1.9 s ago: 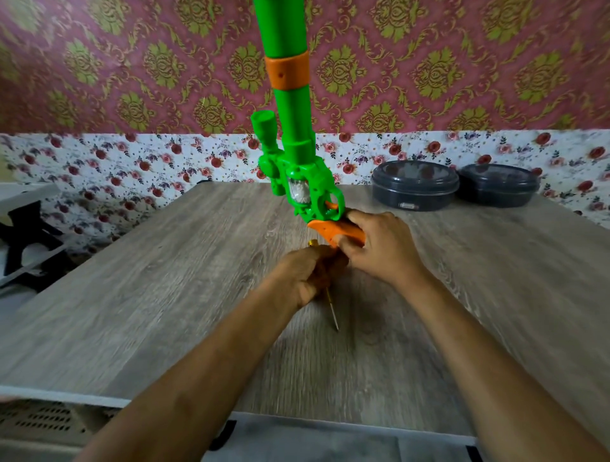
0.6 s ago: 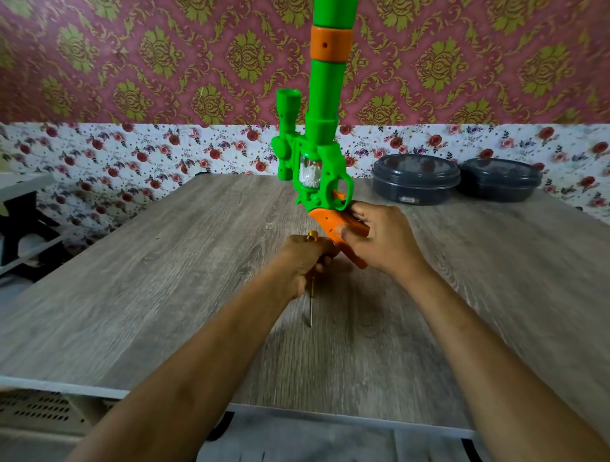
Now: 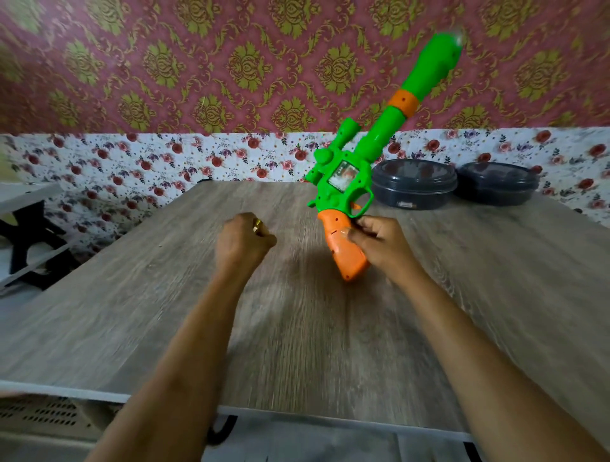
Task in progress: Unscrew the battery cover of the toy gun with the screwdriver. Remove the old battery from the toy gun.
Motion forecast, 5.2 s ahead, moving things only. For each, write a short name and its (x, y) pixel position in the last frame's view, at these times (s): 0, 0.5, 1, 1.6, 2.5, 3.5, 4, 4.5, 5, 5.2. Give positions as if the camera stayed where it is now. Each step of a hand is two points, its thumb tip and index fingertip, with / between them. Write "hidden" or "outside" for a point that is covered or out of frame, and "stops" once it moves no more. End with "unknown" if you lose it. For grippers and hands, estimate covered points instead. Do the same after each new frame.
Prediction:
green and orange toy gun: (347, 173) (360, 177) (368, 184) (373, 193) (377, 187) (381, 205) (375, 219) (375, 213) (370, 183) (372, 186)
yellow-handled screwdriver: (257, 226) (245, 224) (236, 207) (317, 242) (314, 239) (277, 215) (180, 268) (235, 202) (311, 198) (322, 205)
orange battery cover: (346, 250) (355, 239) (345, 242) (343, 249) (338, 246) (300, 220) (236, 223) (232, 241) stops
blue AA battery: hidden hidden hidden hidden (355, 255) (360, 242) (353, 241) (353, 244) stops
blue AA battery: hidden hidden hidden hidden hidden (350, 239) (343, 241) (342, 243) stops
left hand: (269, 238)/(263, 235) (252, 238)/(249, 231) (247, 210)/(245, 213) (340, 245)/(326, 256) (331, 247)/(327, 246) (300, 220)/(296, 214) (220, 219)/(226, 216) (242, 202)/(244, 197) (309, 184)/(296, 171) (327, 199)/(311, 188)
right hand: (339, 231)/(340, 231) (348, 223)/(345, 225) (350, 229)/(349, 226) (345, 234)/(343, 236) (342, 242)/(350, 229) (349, 230)/(351, 224) (348, 233)/(353, 231) (349, 246)/(347, 234) (346, 242)/(343, 224) (346, 244)/(341, 225)

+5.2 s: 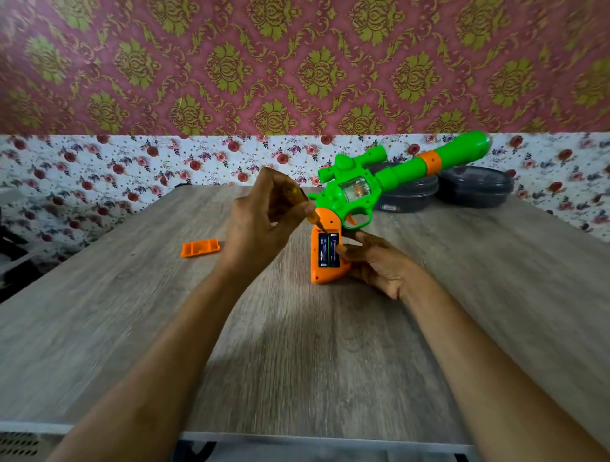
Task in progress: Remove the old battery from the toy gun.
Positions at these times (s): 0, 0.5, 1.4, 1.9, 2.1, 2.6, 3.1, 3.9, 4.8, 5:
green and orange toy gun: (356, 189) (360, 197) (364, 189) (364, 190) (366, 194) (357, 193) (357, 193) (351, 196) (392, 219) (358, 203)
yellow-handled screwdriver: (305, 208) (300, 210) (307, 215) (309, 216) (312, 226) (293, 213) (275, 219) (281, 231) (316, 223) (284, 225)
blue AA battery: (335, 250) (338, 248) (336, 246) (336, 246) (338, 247) (328, 246) (327, 243) (319, 240) (333, 275) (351, 271)
blue AA battery: (324, 250) (327, 248) (325, 247) (324, 246) (326, 248) (316, 247) (316, 247) (306, 247) hidden hidden
left hand: (311, 202)/(293, 190) (313, 214)/(294, 205) (307, 220)/(309, 204) (309, 219)/(310, 204) (319, 231)/(323, 222) (287, 213)/(289, 200) (265, 208)/(271, 215) (313, 228)/(290, 243) (335, 247)/(316, 231) (313, 231)/(290, 233)
right hand: (331, 248)/(326, 229) (335, 247)/(326, 235) (332, 249)/(329, 234) (332, 249)/(329, 235) (334, 251)/(331, 239) (325, 252)/(321, 239) (323, 252)/(319, 237) (315, 246)/(307, 234) (356, 247)/(330, 249) (349, 264)/(348, 258)

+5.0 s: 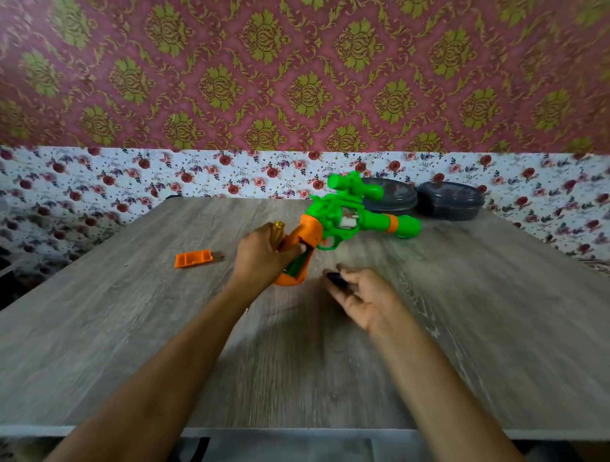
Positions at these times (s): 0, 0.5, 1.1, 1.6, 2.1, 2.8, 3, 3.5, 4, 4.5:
green and orange toy gun: (343, 217) (330, 219) (324, 225) (324, 226) (306, 206) (320, 207) (323, 208) (328, 212) (334, 222) (314, 206)
yellow-handled screwdriver: (275, 237) (263, 245) (263, 250) (263, 261) (266, 211) (271, 246) (270, 244) (284, 254) (277, 257) (237, 286)
blue AA battery: (337, 280) (433, 277) (423, 284) (415, 291) (415, 291) hidden hidden hidden hidden hidden
blue AA battery: hidden (285, 265) (287, 267) (296, 261) (288, 268) (296, 258) (297, 257) (301, 256) (304, 251) (291, 263)
left hand: (302, 243)/(281, 245) (293, 244)/(280, 251) (293, 249)/(277, 259) (296, 243)/(284, 261) (263, 195)/(256, 179) (276, 230)/(249, 215) (274, 231)/(258, 207) (296, 260)/(293, 246) (282, 257)/(285, 250) (261, 224)/(262, 227)
right hand: (335, 274)/(334, 268) (424, 272)/(443, 272) (402, 253)/(415, 245) (298, 265)/(294, 265) (291, 280)/(286, 263) (298, 268)/(293, 259) (301, 266)/(294, 255) (305, 263)/(298, 255) (308, 257)/(300, 253) (293, 273)/(287, 260)

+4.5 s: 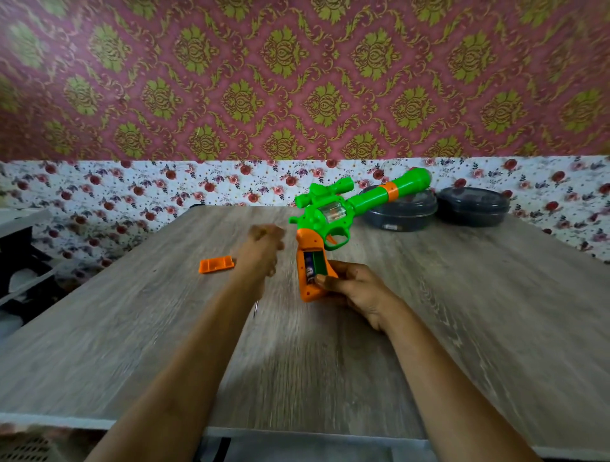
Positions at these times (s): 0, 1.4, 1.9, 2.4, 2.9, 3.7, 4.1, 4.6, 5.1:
green and orange toy gun: (333, 212) (387, 236) (381, 232) (371, 225) (351, 213) (401, 226) (367, 207) (313, 187) (292, 229)
yellow-handled screwdriver: (257, 291) (319, 249) (312, 245) (302, 238) (286, 232) (323, 248) (292, 236) (253, 241) (240, 264)
blue AA battery: (310, 269) hidden hidden hidden (332, 289) (338, 281) (332, 282) (331, 283) (346, 280)
blue AA battery: hidden hidden hidden hidden hidden hidden (316, 268) (313, 275) (330, 268)
left hand: (281, 231)/(282, 233) (342, 266)/(334, 248) (336, 258)/(328, 244) (325, 248)/(316, 238) (311, 235)/(301, 229) (347, 251)/(339, 231) (321, 238)/(311, 221) (282, 225)/(273, 223) (265, 244)/(257, 249)
right hand: (312, 278)/(306, 265) (339, 263)/(318, 276) (339, 256)/(312, 287) (331, 255)/(306, 286) (331, 262)/(317, 279) (342, 249)/(319, 255) (321, 257)/(313, 265) (318, 279)/(312, 279) (325, 271)/(322, 271)

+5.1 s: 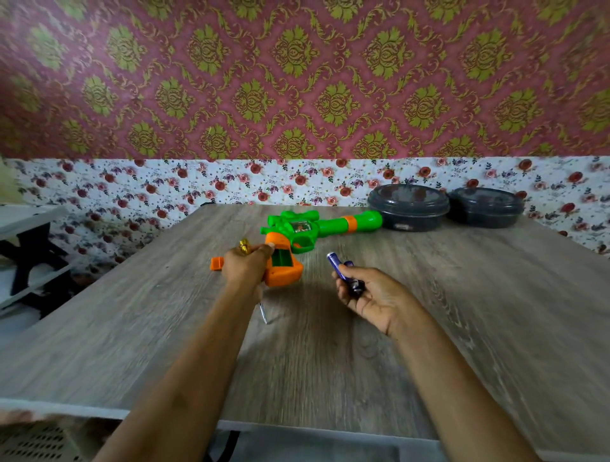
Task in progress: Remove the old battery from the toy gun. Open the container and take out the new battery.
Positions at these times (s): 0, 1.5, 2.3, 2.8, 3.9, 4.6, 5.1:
yellow-handled screwdriver: (250, 262) (196, 268) (198, 269) (197, 269) (186, 272) stops
blue AA battery: (356, 279) (379, 264) hidden hidden (409, 303) stops
blue AA battery: (339, 268) (373, 267) (380, 286) (379, 286) (405, 286) stops
round translucent plastic container: (486, 216) (486, 216) (486, 216) (486, 216) (486, 216) (496, 219) (537, 283)
round dark grey lid: (487, 198) (487, 198) (487, 198) (487, 198) (487, 198) (498, 200) (553, 248)
left hand: (275, 243)/(267, 248) (188, 276)/(184, 270) (189, 274)/(180, 271) (194, 270)/(179, 266) (453, 234)/(451, 215) (493, 227)/(491, 201) (523, 278)/(551, 256)
right hand: (335, 270)/(332, 270) (381, 274)/(387, 265) (376, 291)/(395, 279) (371, 288)/(394, 276) (538, 257)/(562, 242) (540, 273)/(559, 267) (535, 318)/(586, 280)

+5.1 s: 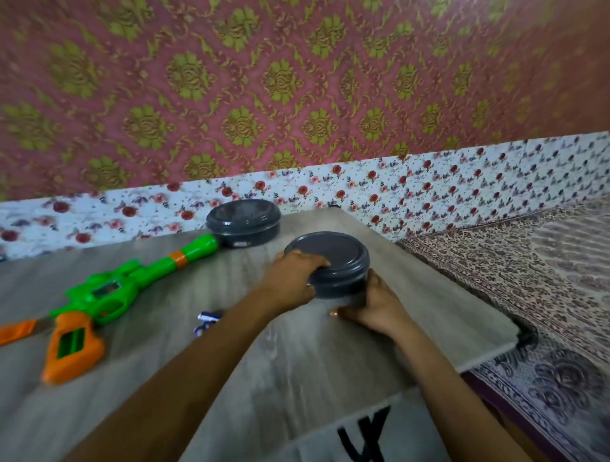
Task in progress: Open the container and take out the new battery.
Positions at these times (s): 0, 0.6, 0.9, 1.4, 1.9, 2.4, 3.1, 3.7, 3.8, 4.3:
blue AA battery: (201, 330) (201, 330) (201, 330) (201, 330) (201, 330) (201, 330) (200, 340) (194, 342) (194, 340) (312, 288)
blue AA battery: (210, 342) (210, 342) (210, 342) (210, 342) (210, 342) (210, 342) (232, 321) (237, 307) (249, 298) (366, 288)
blue AA battery: (210, 317) (210, 317) (210, 317) (210, 317) (210, 317) (210, 317) (223, 325) (217, 312) (226, 305) (343, 290)
round translucent plastic container: (330, 280) (332, 317) (336, 319) (325, 308) (322, 306) (325, 306) (323, 312) stops
round dark grey lid: (328, 252) (324, 288) (327, 289) (297, 214) (301, 248) stops
left hand: (314, 281)/(331, 257) (330, 330)/(337, 289) (333, 328)/(333, 297) (284, 209)/(275, 200) (284, 254)/(278, 250) (235, 287)/(232, 288) (214, 356)/(220, 326) (205, 350)/(207, 339) (207, 346)/(206, 337) (318, 297)/(318, 284)
right hand: (326, 312)/(361, 268) (315, 342)/(372, 288) (319, 343)/(365, 286) (316, 343)/(376, 274) (318, 338)/(364, 278) (323, 334)/(369, 277) (228, 325)/(218, 312) (232, 311)/(232, 308) (241, 307)/(239, 301) (356, 290)/(357, 288)

